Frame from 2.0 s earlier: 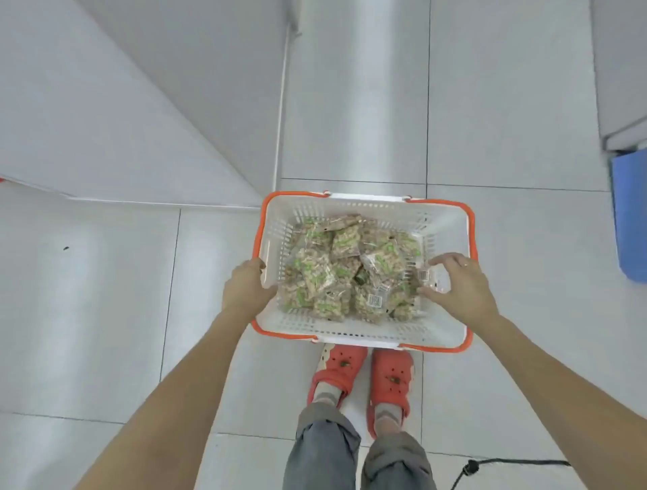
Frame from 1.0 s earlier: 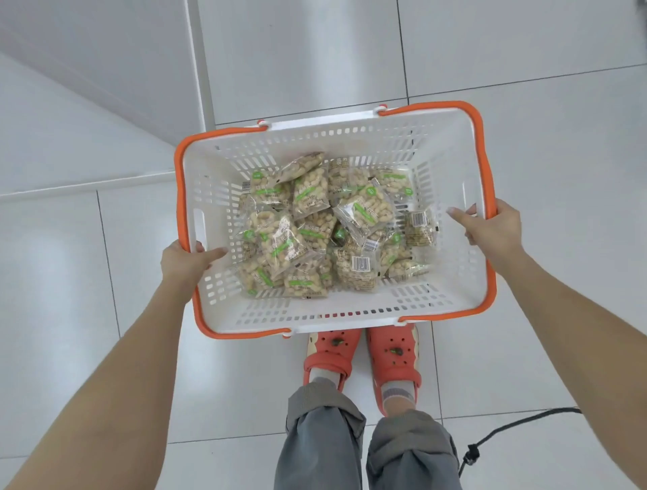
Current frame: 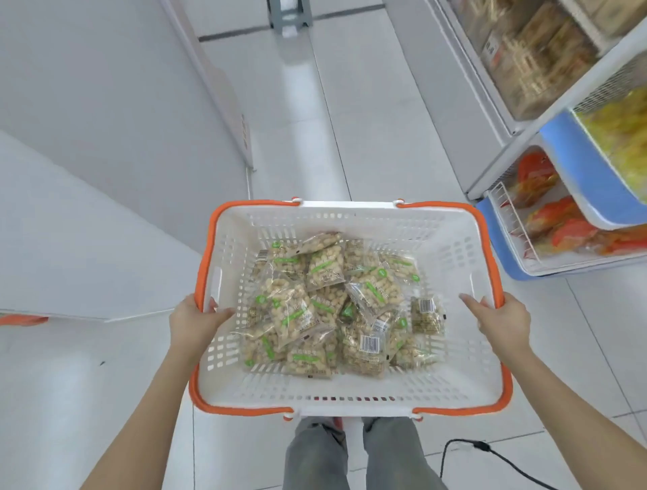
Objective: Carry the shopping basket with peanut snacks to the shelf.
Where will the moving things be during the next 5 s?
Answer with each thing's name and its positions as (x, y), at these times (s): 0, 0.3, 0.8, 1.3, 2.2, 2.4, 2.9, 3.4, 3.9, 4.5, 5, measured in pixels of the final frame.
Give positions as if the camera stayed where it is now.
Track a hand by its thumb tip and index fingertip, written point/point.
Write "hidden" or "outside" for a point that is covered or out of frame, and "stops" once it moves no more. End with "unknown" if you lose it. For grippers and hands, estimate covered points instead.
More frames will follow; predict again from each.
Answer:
white shopping basket with orange handles: (350, 308) (371, 248) (381, 148) outside outside outside outside outside outside outside outside
clear peanut packet with green label: (289, 312) (278, 271) (299, 167) (318, 16) outside outside outside outside outside outside outside
clear peanut packet with green label: (326, 267) (321, 206) (335, 102) outside outside outside outside outside outside outside outside
clear peanut packet with green label: (375, 291) (388, 241) (400, 123) outside outside outside outside outside outside outside outside
clear peanut packet with green label: (309, 355) (305, 325) (327, 216) (348, 53) outside outside outside outside outside outside outside
clear peanut packet with green label: (365, 347) (379, 314) (395, 197) (405, 18) outside outside outside outside outside outside outside
left hand: (233, 309)/(216, 309) (199, 268)/(166, 270) (222, 161)/(195, 158) (252, 12)/(235, 3) outside outside outside outside outside outside outside
right hand: (462, 293)/(485, 310) (516, 225)/(545, 241) (517, 110)/(538, 123) outside outside outside outside outside outside outside outside

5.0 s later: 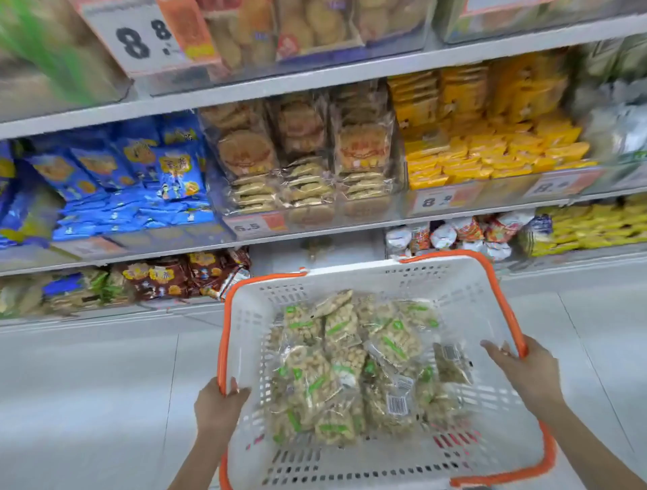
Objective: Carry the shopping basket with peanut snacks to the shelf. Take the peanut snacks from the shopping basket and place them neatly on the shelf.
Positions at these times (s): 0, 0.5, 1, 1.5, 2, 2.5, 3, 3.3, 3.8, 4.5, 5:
white shopping basket with orange handles: (376, 376) (350, 368) (340, 371) (337, 386) stops
clear peanut packet with green label: (313, 379) (314, 379) (315, 363) (313, 369) (312, 369) (311, 369) (311, 369) (313, 371) (310, 362) (319, 353) (313, 365)
clear peanut packet with green label: (342, 325) (334, 343) (331, 333) (329, 343) (327, 343) (326, 344) (326, 343) (326, 344) (328, 342) (335, 333) (338, 372)
clear peanut packet with green label: (394, 345) (372, 357) (364, 341) (359, 350) stops
clear peanut packet with green label: (337, 422) (330, 410) (329, 384) (325, 393) (325, 392) (325, 392) (324, 393) (326, 392) (326, 392) (326, 392) hidden
clear peanut packet with green label: (390, 404) (368, 399) (358, 376) (355, 387) (355, 386) (354, 385) (354, 386) (355, 386) (355, 386) (355, 386) hidden
left hand: (246, 389)/(233, 395) (272, 383)/(265, 387) (279, 364)/(273, 369) (277, 367)/(271, 372) (268, 368)/(268, 375) (269, 368)/(267, 372) (277, 371)/(260, 351) (316, 360)/(306, 343) (324, 362)/(311, 348) (326, 334)/(313, 335) (324, 334)/(325, 321)
right hand: (485, 344)/(511, 361) (427, 356)/(444, 368) (411, 343)/(423, 356) (404, 351)/(415, 359) (401, 349)/(412, 356) (400, 349)/(411, 355) (399, 350)/(416, 339) (380, 346)/(383, 332) (349, 344)/(329, 334) (343, 323)/(345, 324) (358, 365)/(357, 368)

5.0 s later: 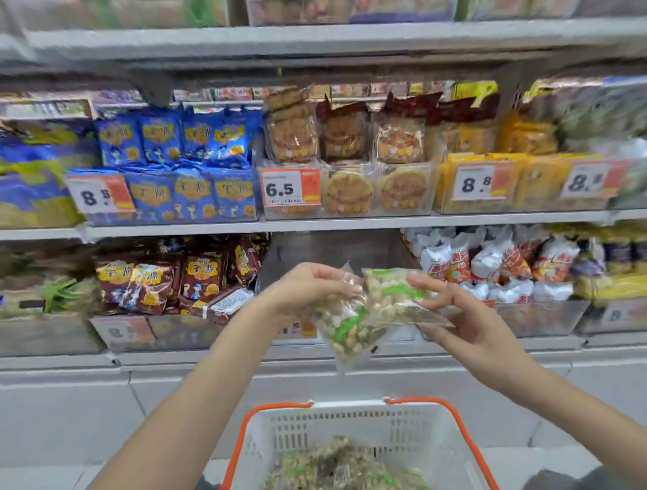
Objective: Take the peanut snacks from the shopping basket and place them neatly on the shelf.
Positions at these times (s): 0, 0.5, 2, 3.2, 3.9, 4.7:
clear peanut packet with green label: (347, 325) (328, 308) (334, 350) (294, 254) (294, 266) (284, 263)
clear peanut packet with green label: (397, 297) (401, 302) (342, 340) (298, 253) (297, 266) (287, 266)
left hand: (361, 298)/(362, 292) (354, 250)/(348, 265) (351, 330)/(357, 293) (296, 319)/(283, 315) (293, 318)/(279, 312) (291, 312)/(278, 313)
right hand: (422, 325)/(423, 314) (418, 335)/(435, 338) (345, 353)/(369, 295) (288, 257)/(309, 243) (291, 273)/(313, 259) (311, 310)/(329, 278)

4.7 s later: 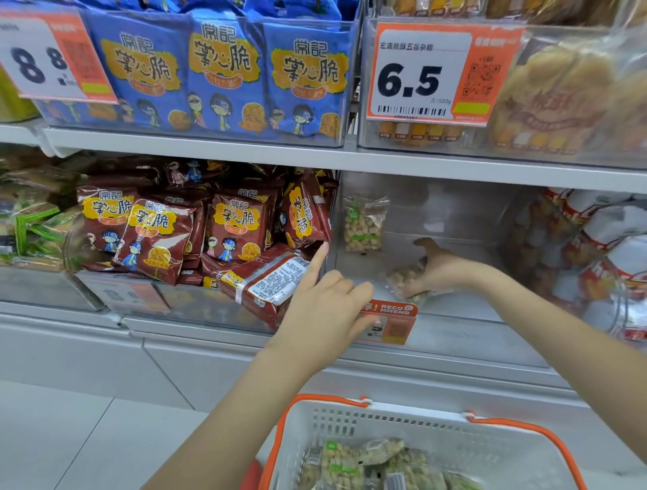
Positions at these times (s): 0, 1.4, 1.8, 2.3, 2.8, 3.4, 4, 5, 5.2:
clear peanut packet with green label: (408, 283) (427, 225) (362, 229) (363, 226) (365, 236) stops
clear peanut packet with green label: hidden hidden hidden hidden hidden outside (361, 489) (417, 429) (421, 437)
clear peanut packet with green label: outside outside outside outside outside outside outside (501, 445) (502, 448)
left hand: (375, 312)/(351, 305) (377, 305)/(370, 264) (339, 365)/(361, 330) (342, 358)/(363, 328) (366, 325)/(389, 311) outside/(327, 487) outside/(355, 478) (422, 375)/(428, 386) (424, 378)/(426, 383)
right hand: (390, 295)/(413, 244) (420, 221)/(435, 212) (361, 231)/(380, 229) (349, 247)/(382, 227) (410, 248)/(429, 227) outside outside/(456, 471) outside/(493, 384) outside/(498, 388)

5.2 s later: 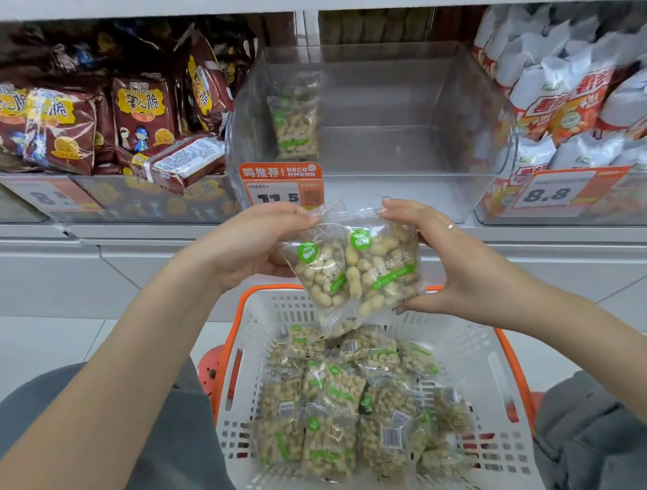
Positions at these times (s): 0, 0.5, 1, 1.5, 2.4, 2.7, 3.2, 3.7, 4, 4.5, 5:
clear peanut packet with green label: (320, 271) (326, 253) (367, 255) (379, 255) (280, 133) (290, 140) (285, 139) (290, 132) stops
clear peanut packet with green label: (383, 267) (379, 263) (375, 251) (382, 252) (279, 133) (292, 143) stops
clear peanut packet with green label: (330, 446) (330, 446) (330, 446) (330, 446) (330, 446) (330, 446) (330, 446) (330, 446) (330, 446) (331, 443) (334, 348)
clear peanut packet with green label: (386, 443) (386, 443) (386, 443) (386, 443) (386, 443) (386, 443) (386, 443) (386, 443) (386, 443) (385, 435) (394, 357)
left hand: (319, 220)/(325, 228) (329, 181)/(336, 219) (395, 293)/(371, 234) (381, 303)/(362, 230) (317, 229)/(299, 190) (320, 239)/(308, 198) (328, 234)/(315, 202) (324, 244)/(313, 215) (325, 318)/(318, 296) (339, 455)/(328, 396) (339, 346)/(315, 345)
right hand: (390, 309)/(378, 216) (389, 310)/(371, 215) (388, 309)/(375, 191) (394, 305)/(387, 239) (263, 136)/(291, 132) (284, 149)/(316, 129) (278, 137)/(316, 112) (322, 144)/(356, 87) (395, 307)/(402, 281) (381, 400)/(396, 414) (403, 362)/(403, 336)

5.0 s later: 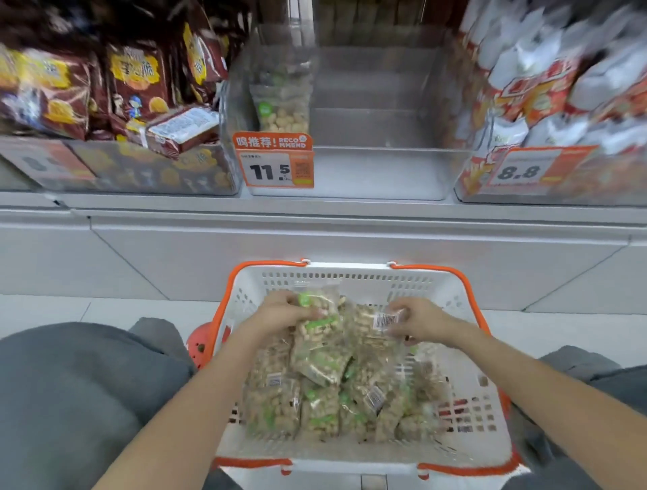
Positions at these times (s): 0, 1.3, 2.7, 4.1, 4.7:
clear peanut packet with green label: (319, 313) (360, 234) (372, 213) (268, 72) (261, 119)
clear peanut packet with green label: (376, 325) (390, 192) (381, 200) (275, 70) (263, 113)
left hand: (325, 315)/(302, 314) (370, 264)/(365, 215) (385, 261)/(352, 205) (299, 216)/(282, 185) (306, 222)/(286, 201)
right hand: (384, 331)/(385, 309) (361, 209)/(376, 185) (372, 182)/(391, 158) (272, 98)/(313, 66) (284, 148)/(302, 131)

